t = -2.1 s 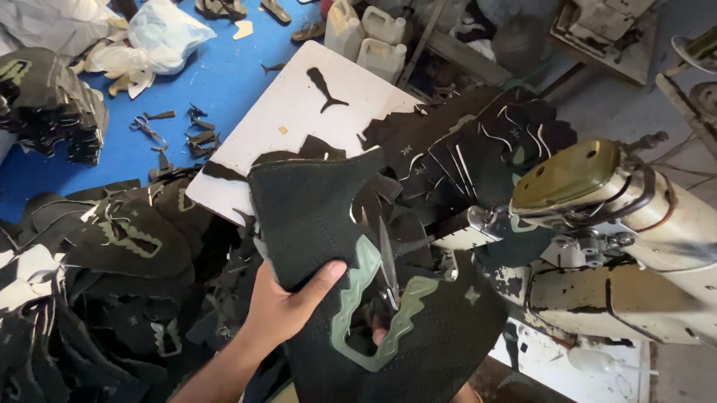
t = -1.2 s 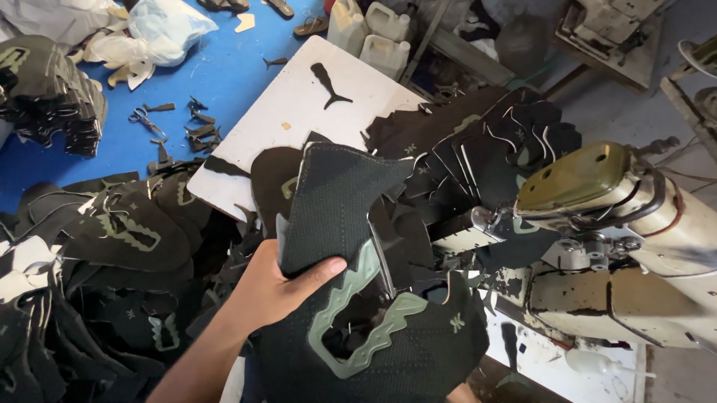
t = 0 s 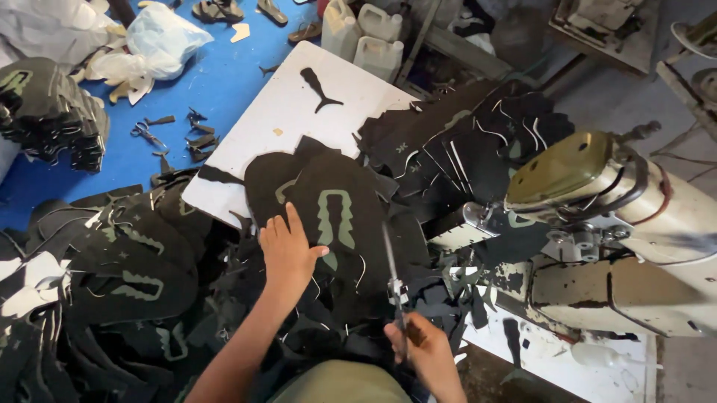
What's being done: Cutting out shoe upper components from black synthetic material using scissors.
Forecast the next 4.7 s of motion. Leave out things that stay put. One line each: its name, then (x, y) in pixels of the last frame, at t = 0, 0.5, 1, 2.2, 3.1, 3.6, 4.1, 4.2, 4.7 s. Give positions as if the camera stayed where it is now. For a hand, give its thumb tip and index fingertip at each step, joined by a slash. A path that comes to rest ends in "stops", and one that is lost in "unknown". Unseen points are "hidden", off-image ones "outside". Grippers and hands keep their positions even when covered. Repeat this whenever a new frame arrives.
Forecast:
large metal scissors: (397, 291) (381, 291) (384, 290) hidden hidden (400, 288) (386, 308) stops
black shoe upper with green trim: (336, 224) (308, 206) (317, 212) (323, 219) (341, 230) (343, 230) stops
left hand: (325, 247)/(287, 204) (303, 245)/(303, 227) (324, 262)/(309, 235) (341, 279)/(334, 252) (347, 284)/(346, 268) (345, 281)/(345, 269) (322, 265)/(321, 250) (321, 263)/(319, 247) (319, 256)/(318, 245)
right hand: (389, 329)/(394, 335) (381, 339)/(378, 336) (389, 367)/(370, 318) unknown

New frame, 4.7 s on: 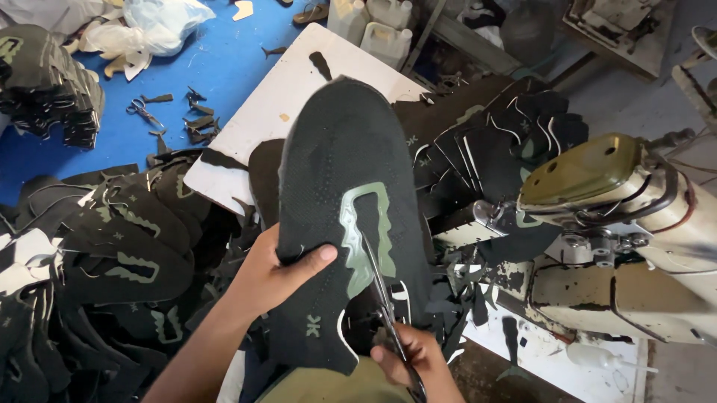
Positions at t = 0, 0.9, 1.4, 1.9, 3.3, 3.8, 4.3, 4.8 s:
large metal scissors: (387, 308) (385, 311) (396, 318) (396, 318) (402, 300) (397, 302) (393, 297) (404, 292)
black shoe upper with green trim: (356, 224) (373, 257) (380, 250) (381, 251) (380, 260) (378, 259) (378, 268) (395, 269)
left hand: (329, 253)/(326, 241) (345, 284)/(348, 256) (357, 281)/(357, 258) (355, 271)/(351, 240) (368, 283)/(366, 244) (354, 258)/(352, 213) (361, 267)/(361, 230) (365, 268)/(359, 226)
right hand: (377, 353)/(381, 351) (374, 358)/(379, 353) (379, 346)/(378, 347) (375, 348)/(372, 342) (387, 351)/(368, 310) (384, 346)/(380, 343) (385, 344)/(377, 315) (423, 335)/(388, 293)

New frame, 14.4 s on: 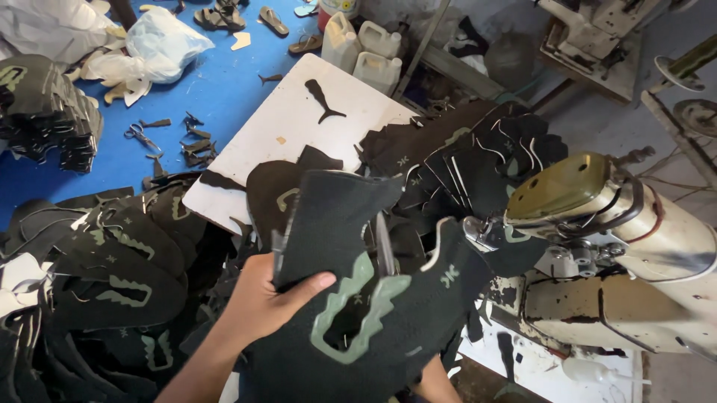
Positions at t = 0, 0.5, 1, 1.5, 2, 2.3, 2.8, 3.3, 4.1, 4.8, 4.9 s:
large metal scissors: (387, 255) (382, 299) (387, 298) (381, 302) (373, 292) (377, 287) (382, 280) (380, 280) (386, 300) (374, 315) (373, 317)
black shoe upper with green trim: (358, 300) (135, 260) stops
black shoe upper with green trim: hidden (320, 238) (336, 228) (309, 190) (324, 217) (323, 211) (333, 219) (335, 219) (353, 233) (352, 235) (352, 239)
left hand: (322, 281)/(316, 279) (131, 260)/(88, 248) (317, 246)/(293, 203) (288, 230)/(283, 211) (316, 254)/(314, 227) (327, 255)/(320, 230) (342, 274)/(341, 270) (333, 259)/(330, 240) (342, 275)/(338, 261) (324, 258)/(324, 237) (324, 256)/(324, 228)
right hand: (393, 353)/(387, 331) (382, 331)/(382, 344) (383, 331)/(380, 340) (369, 338)/(370, 339) (367, 348)/(364, 339) unknown

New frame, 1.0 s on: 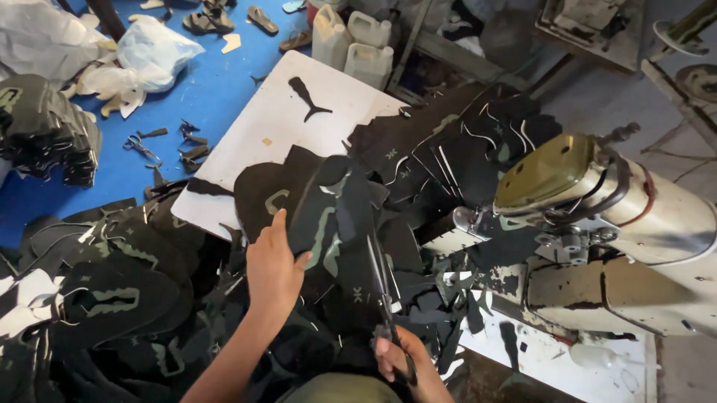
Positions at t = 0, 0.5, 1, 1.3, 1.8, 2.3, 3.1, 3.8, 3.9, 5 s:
large metal scissors: (385, 305) (380, 309) (373, 298) (377, 292) (384, 285) (381, 284) (384, 307) (371, 324) stops
black shoe upper with green trim: (327, 237) (292, 203) (311, 228) (308, 223) (320, 230) (322, 230) (341, 243) (340, 245) (339, 250) (347, 273)
left hand: (309, 257)/(281, 216) (271, 246)/(265, 227) (302, 268)/(301, 240) (312, 269)/(305, 244) (330, 286)/(329, 282) (320, 272)/(316, 252) (328, 289)/(325, 274) (309, 272)/(310, 249) (308, 270)/(309, 241) (327, 290)/(328, 256)
right hand: (382, 339)/(381, 348) (369, 346)/(371, 348) (369, 357)/(367, 347) unknown

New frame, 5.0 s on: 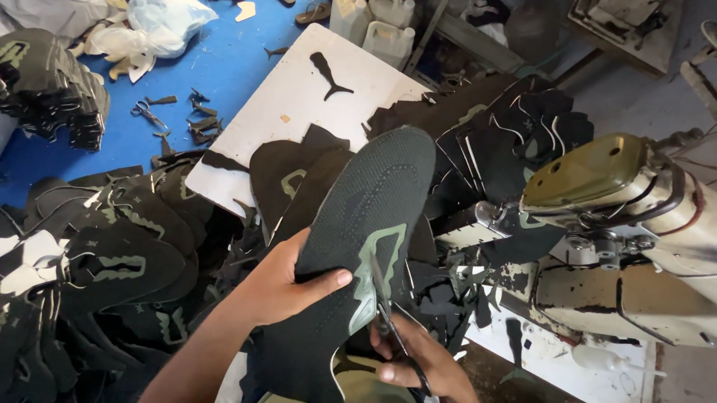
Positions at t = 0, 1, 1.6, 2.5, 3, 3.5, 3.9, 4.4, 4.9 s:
large metal scissors: (384, 311) (393, 313) (386, 311) (389, 306) (391, 304) (391, 304) (388, 305) (384, 307) (398, 282)
black shoe upper with green trim: (364, 260) (371, 251) (361, 269) (359, 264) (359, 268) (356, 271) (361, 285) (351, 255) (384, 262)
left hand: (346, 277)/(346, 241) (348, 263)/(343, 223) (351, 276)/(356, 232) (356, 275)/(358, 231) (349, 270)/(346, 227) (346, 276)/(344, 225) (355, 282)/(358, 248) (337, 260)/(334, 222) (354, 258)/(354, 218)
right hand: (381, 364)/(373, 339) (373, 347)/(381, 356) (377, 357)/(371, 348) (382, 343)/(364, 296) (379, 347)/(363, 307) (381, 353)/(368, 339) (384, 356)/(366, 311) (387, 366)/(367, 333) (399, 332)/(380, 291)

